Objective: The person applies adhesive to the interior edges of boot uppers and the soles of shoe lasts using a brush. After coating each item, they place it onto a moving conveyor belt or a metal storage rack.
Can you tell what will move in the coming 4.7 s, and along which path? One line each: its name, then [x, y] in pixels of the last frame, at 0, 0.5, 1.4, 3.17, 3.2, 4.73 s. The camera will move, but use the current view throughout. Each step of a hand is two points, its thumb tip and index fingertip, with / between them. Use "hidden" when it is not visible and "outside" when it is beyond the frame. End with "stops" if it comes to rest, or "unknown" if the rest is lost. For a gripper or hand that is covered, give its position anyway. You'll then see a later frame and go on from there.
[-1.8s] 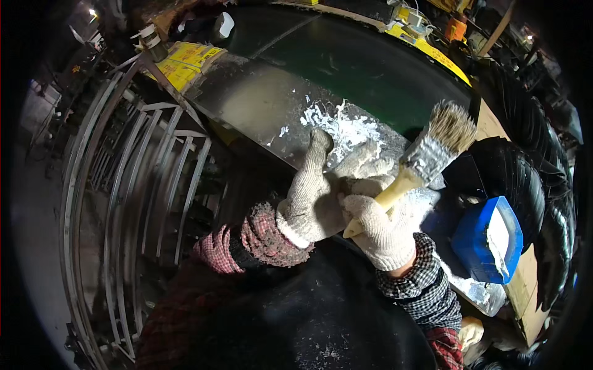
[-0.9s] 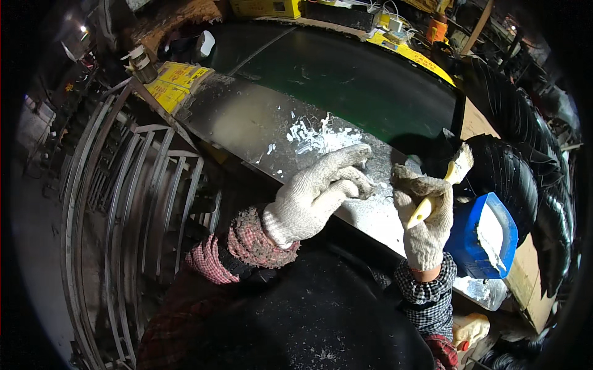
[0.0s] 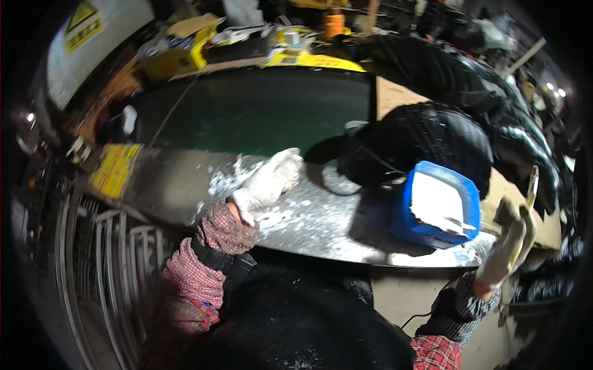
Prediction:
wooden-handled glue brush: [530, 199] [475, 137] [479, 207] [289, 243] [311, 229] [303, 189]
black boot upper: [357, 162] [366, 156] [245, 202] [200, 224] [210, 221] [126, 123]
left hand: [295, 163]/[297, 153] [334, 139]/[343, 142] [210, 192]/[207, 168] [223, 216]/[230, 202] [224, 215]/[230, 203] [165, 141]/[167, 132]
right hand: [516, 230]/[520, 211] [470, 136]/[473, 133] [481, 205]/[482, 203] [306, 249]/[301, 246] [318, 236]/[315, 230] [311, 188]/[316, 193]

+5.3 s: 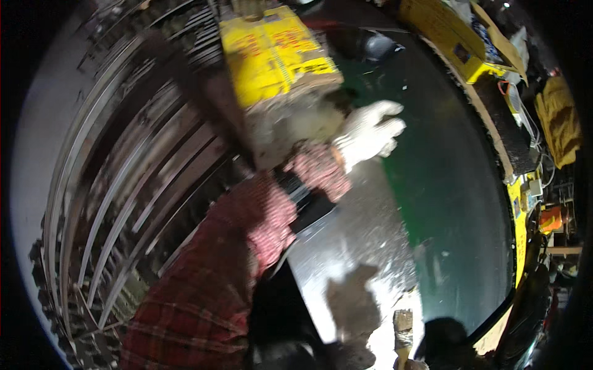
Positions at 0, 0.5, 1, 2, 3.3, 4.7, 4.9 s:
wooden-handled glue brush: [403, 347] outside outside outside outside outside outside
green shoe last with white sole: hidden hidden [129, 260] outside [317, 366] [473, 307] [473, 307]
left hand: [400, 129]/[399, 111] [213, 286]/[212, 273] [152, 253]/[155, 244] outside [290, 316]/[313, 343] [399, 246]/[431, 248] [476, 306]/[462, 301]
right hand: [417, 350]/[425, 334] outside/[357, 369] outside outside outside outside outside

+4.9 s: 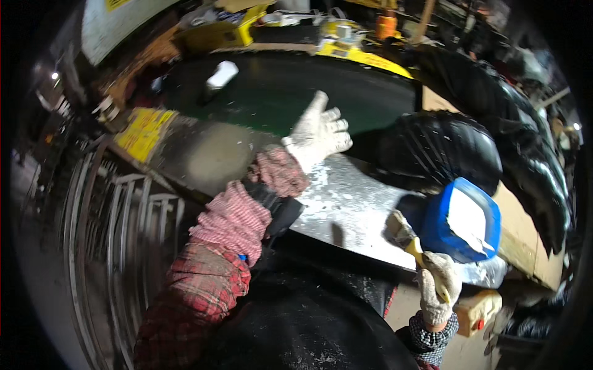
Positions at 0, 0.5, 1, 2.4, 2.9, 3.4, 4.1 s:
wooden-handled glue brush: [415, 250] [490, 254] [500, 252] [240, 280] [404, 195] [374, 236] [284, 233]
black boot upper: hidden [375, 167] [297, 175] [286, 174] [270, 188] [248, 106] [207, 89]
left hand: [320, 95]/[341, 114] [387, 148]/[380, 137] [286, 200]/[289, 175] [267, 198]/[276, 183] [255, 202]/[262, 198] [262, 138]/[257, 136] [167, 347]/[164, 347]
right hand: [423, 273]/[427, 259] [492, 279]/[498, 265] [506, 263]/[506, 256] [255, 294]/[249, 266] [429, 199]/[425, 191] [394, 243]/[390, 239] [299, 228]/[298, 223]

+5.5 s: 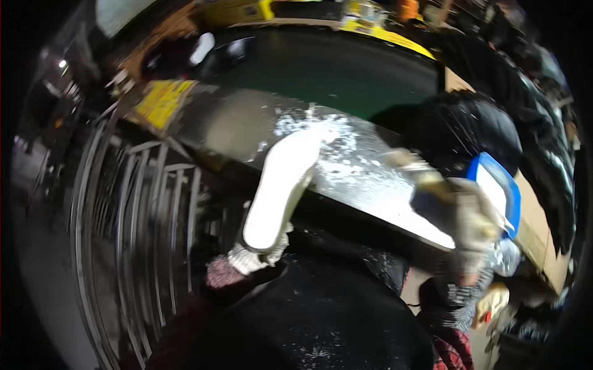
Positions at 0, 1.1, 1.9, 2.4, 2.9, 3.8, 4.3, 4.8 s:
wooden-handled glue brush: [435, 185] [294, 235] [326, 188] [419, 177] [456, 244] [355, 131] [432, 148] [380, 132]
green shoe last with white sole: [283, 188] [295, 183] [280, 197] [249, 92] [229, 48] stops
black boot upper: hidden hidden hidden hidden [424, 123] [238, 119] [226, 114] [277, 168]
left hand: [247, 204]/[287, 224] [260, 198]/[290, 205] [247, 210]/[274, 213] [214, 113]/[235, 117] [410, 107]/[409, 119] [221, 113]/[215, 99] [223, 141]/[224, 127] [286, 200]/[293, 184]
right hand: [465, 201]/[459, 188] [326, 229]/[315, 215] [346, 197]/[328, 179] [430, 201]/[433, 187] [461, 266]/[466, 252] [359, 136]/[353, 123] [438, 167]/[445, 150] [398, 141]/[394, 132]

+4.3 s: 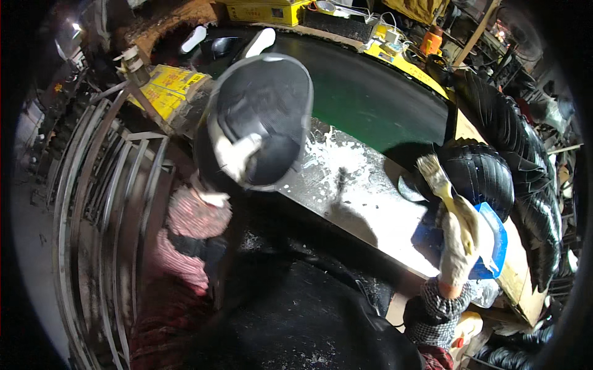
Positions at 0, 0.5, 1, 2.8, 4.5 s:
wooden-handled glue brush: [448, 199] [412, 180] [324, 231] [403, 232] [504, 248]
black boot upper: [255, 122] [301, 191] [361, 187] [283, 112] [232, 48]
left hand: [246, 150]/[250, 135] [305, 224]/[316, 211] [340, 274]/[372, 256] [285, 150]/[284, 148] [272, 232]/[326, 209]
right hand: [450, 217]/[458, 203] [426, 193]/[423, 182] [335, 254]/[336, 225] [421, 244]/[417, 239] [517, 247]/[511, 250]

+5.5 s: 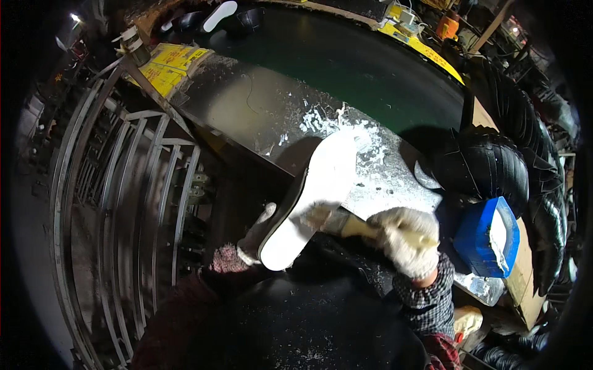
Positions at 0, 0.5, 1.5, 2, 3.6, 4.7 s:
wooden-handled glue brush: [352, 225] [348, 216] [351, 210] [472, 246] [506, 259] [416, 227]
green shoe last with white sole: [310, 197] [305, 232] [283, 179] [346, 9] stops
black boot upper: hidden hidden hidden [454, 166] [333, 147] [349, 155]
left hand: [263, 197]/[307, 218] [276, 196]/[306, 202] [250, 188]/[287, 195] [333, 94]/[333, 91] [318, 160]/[319, 161] [332, 142]/[335, 148]
right hand: [393, 197]/[387, 200] [371, 217]/[366, 217] [362, 236]/[361, 222] [468, 273]/[475, 260] [508, 275]/[513, 264] [434, 244]/[434, 227]

